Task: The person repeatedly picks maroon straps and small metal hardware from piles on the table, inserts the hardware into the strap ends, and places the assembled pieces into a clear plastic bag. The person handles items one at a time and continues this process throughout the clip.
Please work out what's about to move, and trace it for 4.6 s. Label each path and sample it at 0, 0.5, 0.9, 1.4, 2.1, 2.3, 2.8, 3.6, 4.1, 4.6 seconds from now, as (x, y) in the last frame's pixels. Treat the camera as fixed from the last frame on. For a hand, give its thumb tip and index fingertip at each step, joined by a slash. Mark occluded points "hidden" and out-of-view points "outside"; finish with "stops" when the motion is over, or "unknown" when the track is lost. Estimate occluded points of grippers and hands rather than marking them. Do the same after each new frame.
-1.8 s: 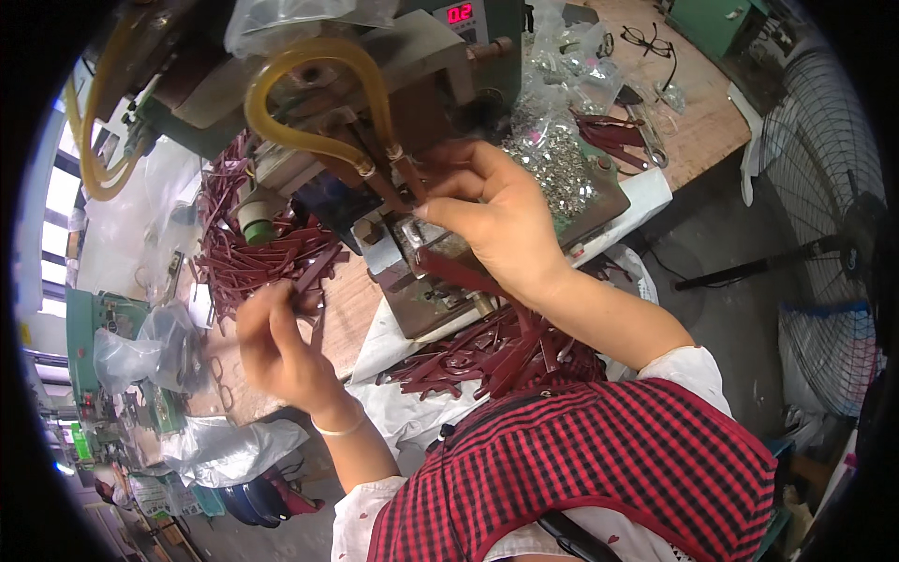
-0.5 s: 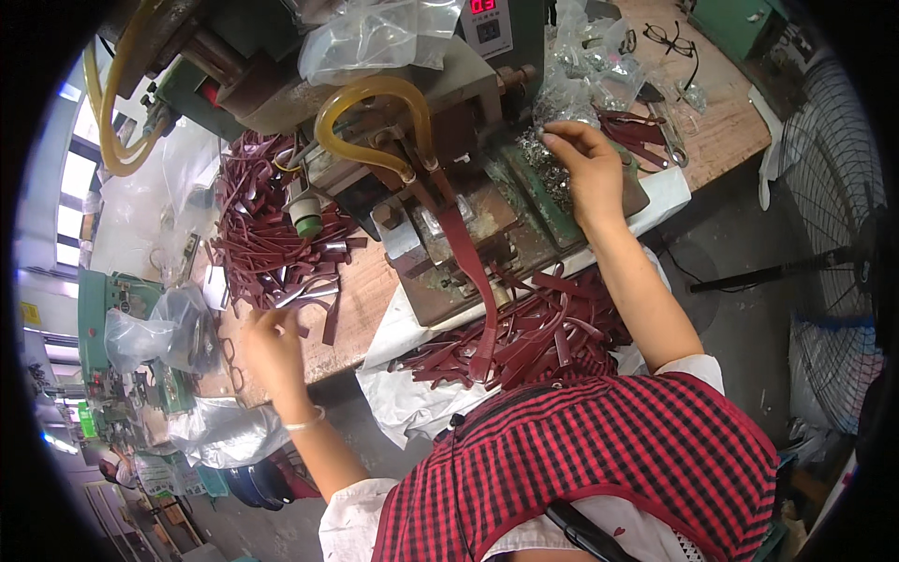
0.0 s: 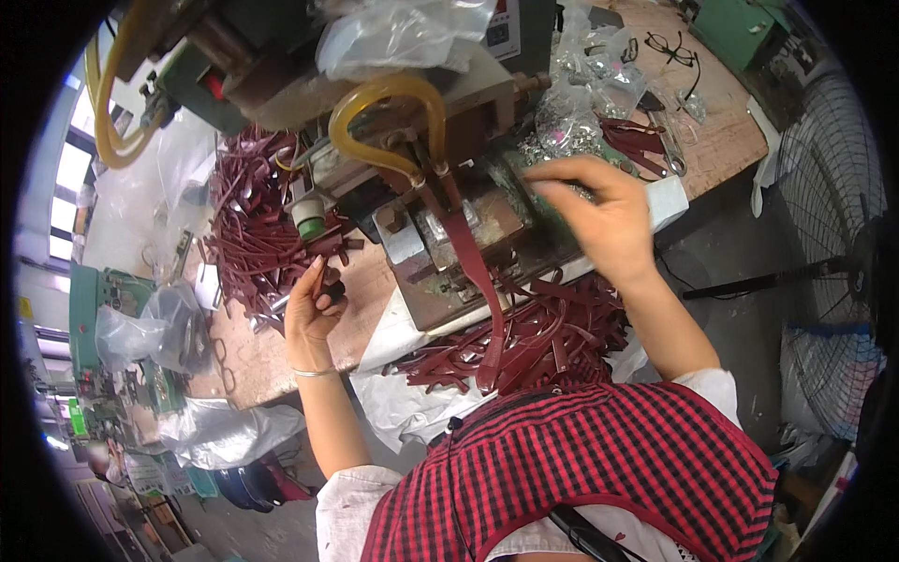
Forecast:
maroon strap: (317, 267) (288, 282) (484, 287) (493, 288) (485, 284) (485, 284) (490, 278) hidden hidden hidden
maroon strap: hidden hidden hidden hidden hidden (312, 273) (288, 279) (503, 256) (483, 282) (483, 282)
left hand: (321, 261)/(322, 277) (268, 282)/(282, 271) (495, 275)/(493, 268) (494, 290)/(490, 276) (314, 297)/(313, 283) (314, 274)/(308, 267) (293, 271)/(300, 258) (507, 278)/(502, 265) (240, 320)/(229, 336) (286, 294)/(289, 302)
right hand: (543, 188)/(537, 173) (454, 199)/(455, 161) (548, 179)/(550, 157) (553, 169)/(559, 159) (598, 182)/(597, 174) (600, 194)/(596, 183) (452, 197)/(458, 156) (560, 180)/(550, 158) (550, 154)/(550, 142) (576, 194)/(571, 180)

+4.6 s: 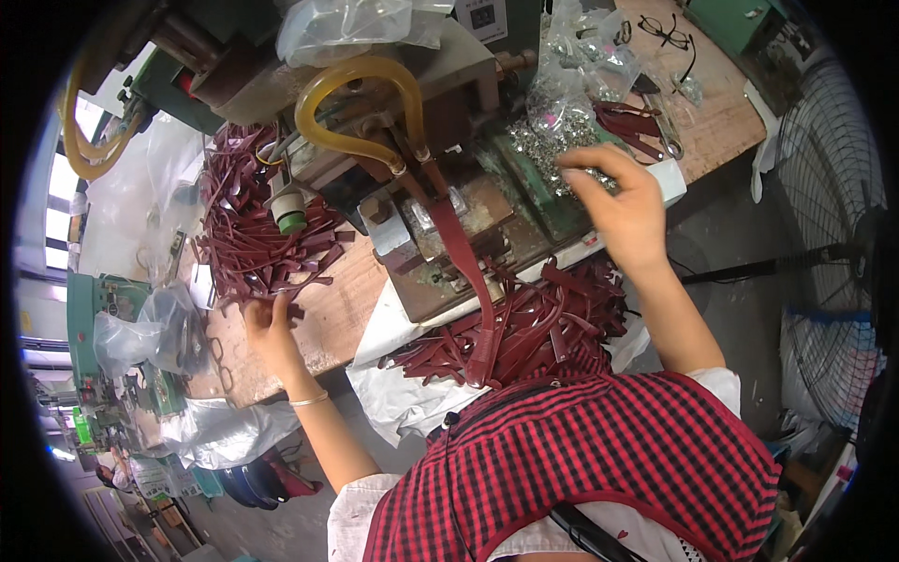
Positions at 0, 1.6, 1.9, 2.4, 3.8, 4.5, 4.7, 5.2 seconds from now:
maroon strap: (275, 299) (472, 267) (472, 267) (472, 267) hidden hidden hidden hidden
maroon strap: hidden hidden hidden (306, 247) (467, 271) (483, 263) stops
left hand: (277, 290)/(280, 298) (432, 527)/(427, 527) (282, 299)/(277, 288) (313, 270)/(304, 250) (479, 286)/(476, 280) (300, 292)/(301, 284) (279, 311)/(275, 306) (290, 270)/(285, 263)
right hand: (570, 177)/(564, 163) (582, 137)/(580, 133) (571, 133)/(567, 125) (528, 169)/(521, 152) (516, 138)/(517, 131) (569, 144)/(566, 134) (590, 172)/(584, 157) (443, 185)/(444, 139)

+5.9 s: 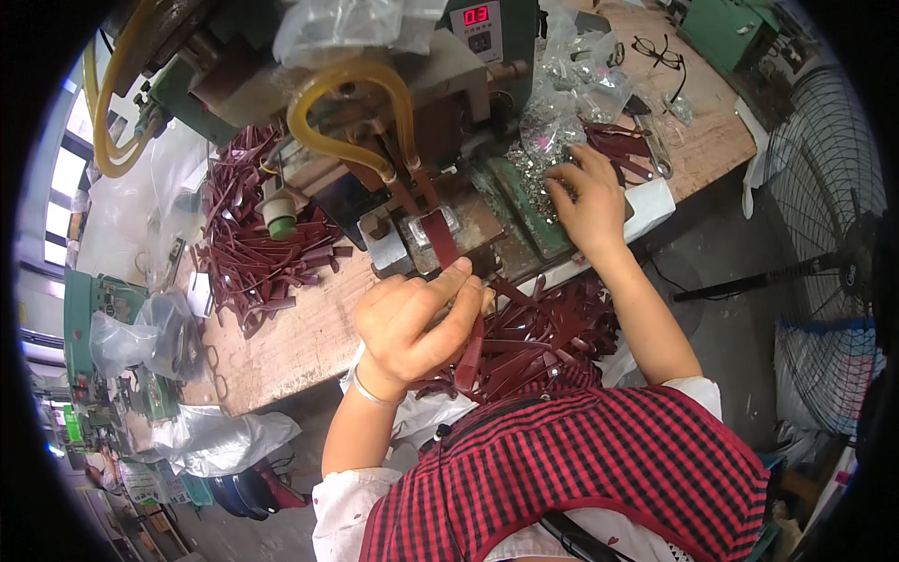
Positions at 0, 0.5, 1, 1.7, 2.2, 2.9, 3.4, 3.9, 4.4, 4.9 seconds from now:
maroon strap: hidden hidden hidden (249, 291) (466, 292) (465, 281) (465, 281) (465, 281) hidden hidden
maroon strap: hidden hidden hidden hidden hidden hidden hidden (304, 275) (354, 279) (466, 285)
left hand: (476, 289)/(478, 285) (307, 364)/(298, 359) (264, 295)/(265, 283) (235, 292)/(250, 275) (485, 292)/(482, 277) (261, 339)/(248, 331) (308, 289)/(304, 270) (292, 277)/(294, 265) (370, 310)/(359, 299) (480, 272)/(471, 273)
right hand: (551, 190)/(552, 171) (562, 173)/(564, 163) (588, 194)/(588, 185) (434, 205)/(436, 158) (544, 188)/(550, 167) (583, 167)/(582, 157) (601, 195)/(601, 182) (450, 204)/(452, 172) (531, 202)/(530, 171) (541, 190)/(543, 179)

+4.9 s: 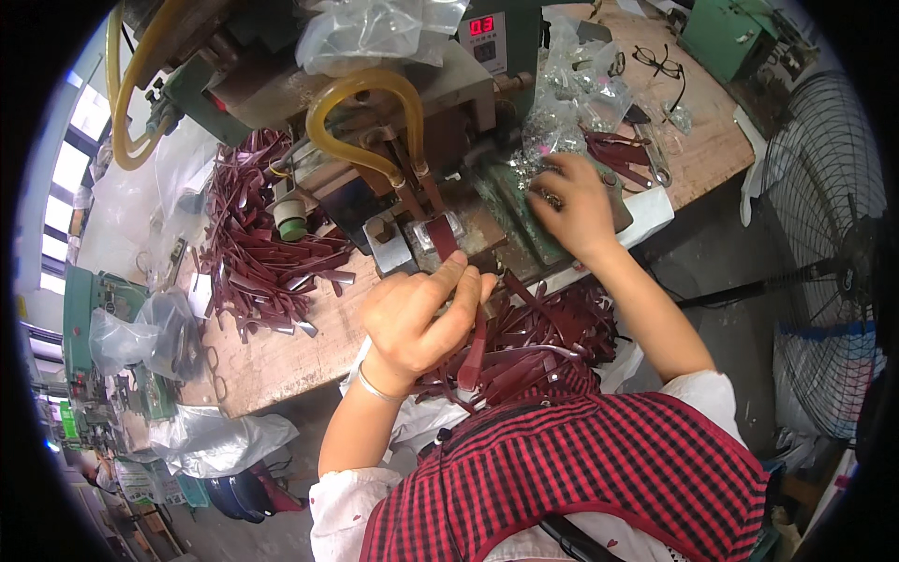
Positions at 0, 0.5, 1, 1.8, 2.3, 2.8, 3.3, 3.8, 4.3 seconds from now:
maroon strap: hidden hidden hidden (284, 333) (464, 299) (464, 292) (464, 292) (464, 292) hidden
maroon strap: hidden hidden hidden hidden hidden hidden hidden (306, 286) (381, 298)
left hand: (481, 277)/(472, 278) (302, 326)/(297, 322) (289, 279)/(287, 262) (303, 303)/(299, 282) (484, 293)/(480, 283) (318, 341)/(311, 332) (308, 274)/(308, 263) (292, 290)/(288, 276) (385, 311)/(384, 298)
right hand: (540, 198)/(541, 187) (583, 169)/(579, 158) (593, 194)/(590, 182) (440, 225)/(442, 177) (543, 190)/(545, 178) (578, 161)/(578, 154) (556, 169)/(551, 158) (455, 210)/(453, 177) (500, 213)/(490, 174)

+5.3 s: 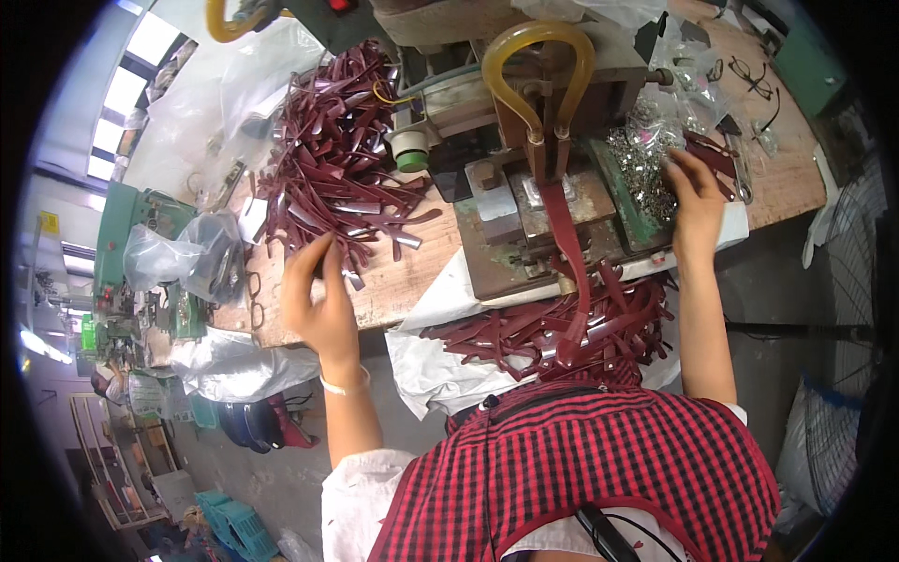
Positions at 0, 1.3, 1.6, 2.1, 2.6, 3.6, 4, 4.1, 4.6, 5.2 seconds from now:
maroon strap: hidden (352, 162) (389, 213) (524, 216) (559, 254) (561, 253) (561, 253) (559, 249) hidden hidden
maroon strap: hidden hidden hidden hidden hidden hidden (364, 238) (360, 232) (567, 268) (560, 251)
left hand: (342, 252)/(340, 242) (363, 158)/(358, 145) (362, 199)/(371, 175) (522, 244)/(511, 237) (567, 249)/(573, 244) (389, 235)/(390, 220) (371, 236)/(362, 227) (356, 231)/(347, 220) (571, 269)/(574, 263) (520, 300)/(520, 287)
right hand: (666, 165)/(667, 149) (546, 173)/(561, 113) (551, 178)/(567, 110) (591, 162)/(575, 124) (613, 153)/(618, 143) (668, 197)/(669, 181) (560, 175)/(559, 137) (555, 172)/(552, 132) (631, 173)/(628, 148) (655, 155)/(654, 144)

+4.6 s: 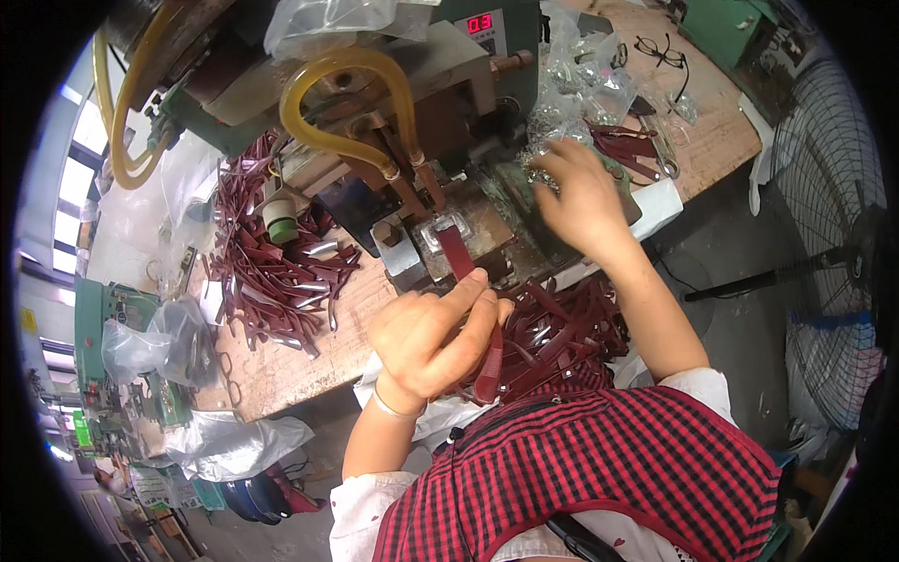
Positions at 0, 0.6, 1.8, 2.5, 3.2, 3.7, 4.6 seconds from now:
maroon strap: hidden hidden (330, 291) (487, 289) (494, 279) (494, 279) hidden
maroon strap: hidden hidden hidden hidden hidden (301, 284) (470, 294)
left hand: (489, 298)/(485, 294) (451, 336)/(442, 326) (334, 282)/(336, 283) (493, 282)/(480, 285) (268, 276)/(261, 282) (301, 280)/(302, 281) (482, 291)/(476, 289)
right hand: (541, 188)/(533, 164) (566, 161)/(563, 151) (456, 210)/(455, 173) (560, 190)/(562, 175) (550, 174)/(550, 161) (583, 201)/(577, 187) (509, 199)/(506, 167)

